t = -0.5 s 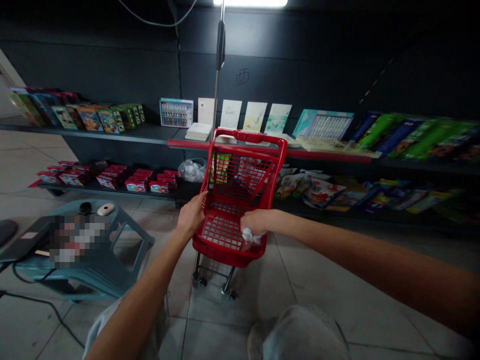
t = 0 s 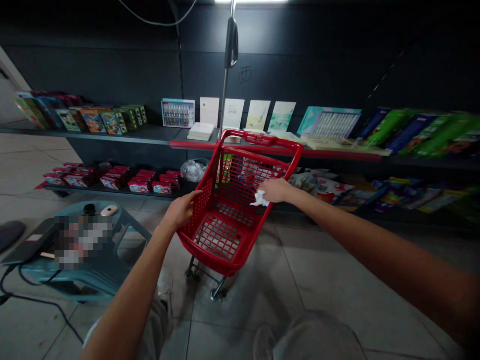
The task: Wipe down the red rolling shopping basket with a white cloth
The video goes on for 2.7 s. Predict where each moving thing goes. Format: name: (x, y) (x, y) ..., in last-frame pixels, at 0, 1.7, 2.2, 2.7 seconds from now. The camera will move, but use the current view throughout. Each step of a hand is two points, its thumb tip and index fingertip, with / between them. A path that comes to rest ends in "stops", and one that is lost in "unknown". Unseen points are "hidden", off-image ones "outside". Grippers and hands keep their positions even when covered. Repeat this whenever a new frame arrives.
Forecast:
red rolling shopping basket: (233, 208) (268, 200) (265, 199) (260, 196)
left hand: (194, 205)/(202, 192) (238, 210)/(224, 229) (228, 205)/(217, 219) (221, 201)/(216, 208)

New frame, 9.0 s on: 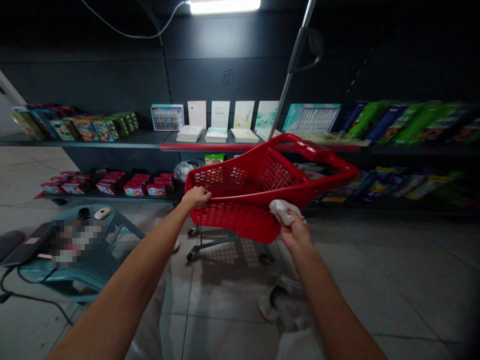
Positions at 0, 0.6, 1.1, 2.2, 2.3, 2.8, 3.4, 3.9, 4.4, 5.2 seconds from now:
white cloth: (283, 211) (285, 224) hidden (236, 197) (237, 197) (235, 196) (259, 197) (295, 189) (282, 189) (256, 195)
left hand: (209, 195)/(206, 201) (209, 194)/(207, 201) (209, 195)/(206, 201) (208, 195)/(206, 202) (208, 196)/(205, 203) (209, 197)/(203, 205) (207, 195)/(201, 203) (206, 194)/(200, 201) (197, 188)/(192, 195) (253, 199)/(253, 199)
right hand: (282, 209)/(282, 206) (288, 220)/(296, 216) unknown

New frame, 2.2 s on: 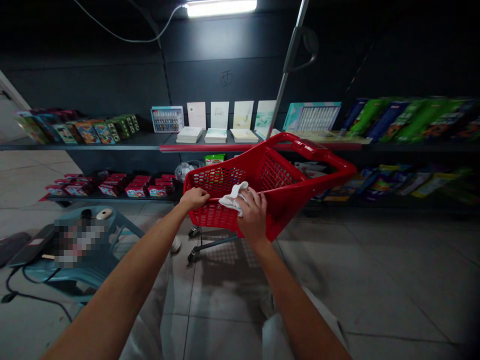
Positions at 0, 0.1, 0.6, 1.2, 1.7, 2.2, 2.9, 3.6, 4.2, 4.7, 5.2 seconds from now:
red rolling shopping basket: (247, 191) (247, 191) (248, 191) (251, 193) (249, 192) (245, 195) (241, 192) (237, 194) stops
white cloth: (235, 197) (236, 197) (234, 196) (257, 197) (293, 189) (280, 189) (253, 195) (275, 185) (293, 163) (308, 146) (314, 187)
left hand: (208, 196)/(205, 202) (208, 196)/(205, 203) (208, 197)/(203, 205) (206, 196)/(200, 204) (205, 194)/(200, 201) (197, 189)/(192, 196) (251, 199)/(252, 199) (244, 196)/(244, 206) (242, 200)/(241, 206) (247, 204)/(242, 203) (248, 202)/(243, 202)
right hand: (240, 208)/(231, 197) (241, 208)/(234, 196) (240, 206)/(233, 198) (261, 205)/(257, 197) (300, 200)/(294, 186) (286, 195)/(282, 183) (263, 202)/(260, 197) (283, 185)/(276, 183) unknown

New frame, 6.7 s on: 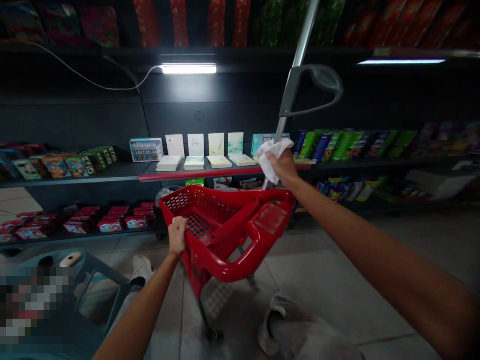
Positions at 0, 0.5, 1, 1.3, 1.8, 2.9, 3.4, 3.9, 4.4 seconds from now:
red rolling shopping basket: (217, 228) (217, 227) (202, 228) (191, 228) (188, 227) (206, 220) stops
white cloth: (271, 157) (273, 172) (255, 192) (243, 207) (235, 210) (191, 235) (202, 227) (222, 217) (214, 227)
left hand: (186, 223)/(181, 233) (179, 218)/(181, 225) (147, 210)/(153, 209) (196, 238)/(195, 227) (188, 244)/(195, 246) (145, 223)/(157, 219) (204, 222)/(189, 221) unknown
right hand: (267, 151)/(271, 148) (268, 164)/(265, 170) unknown

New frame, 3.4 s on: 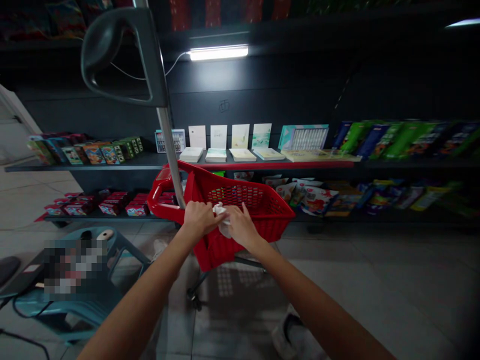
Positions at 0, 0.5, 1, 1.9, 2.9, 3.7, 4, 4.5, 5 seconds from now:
white cloth: (223, 219) (245, 211) (236, 220) (226, 214) (230, 225) (222, 199) (223, 204) (231, 207) (232, 211)
right hand: (224, 220)/(217, 211) (243, 222)/(245, 203) (232, 221)/(231, 199) (239, 198)/(238, 195) (231, 219)/(228, 209) (238, 213)/(235, 200) (239, 202)/(244, 194) (254, 203)/(259, 195) (253, 206)/(252, 199)

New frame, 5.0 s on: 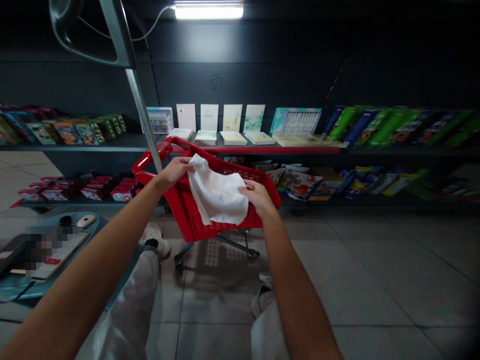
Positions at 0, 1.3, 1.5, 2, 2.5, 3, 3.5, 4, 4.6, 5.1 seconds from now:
white cloth: (217, 195) (226, 197) (223, 197) (222, 201) (224, 181) (224, 167) (222, 205) (220, 206) (233, 192) (228, 201)
left hand: (198, 169)/(203, 165) (208, 171)/(207, 171) (204, 167)/(203, 168) (200, 181)/(209, 172) (211, 163)/(215, 156) (209, 151)/(211, 145) (194, 190)/(210, 191) (214, 195)/(219, 194) (227, 185)/(223, 179) (219, 184)/(210, 185)
right hand: (239, 190)/(239, 183) (256, 193)/(249, 194) (256, 198)/(249, 200) (243, 200)/(238, 196) (254, 176)/(249, 174) (254, 166)/(249, 163) (256, 210)/(249, 209) (238, 208)/(240, 197) (254, 179)/(249, 180) (246, 186)/(244, 187)

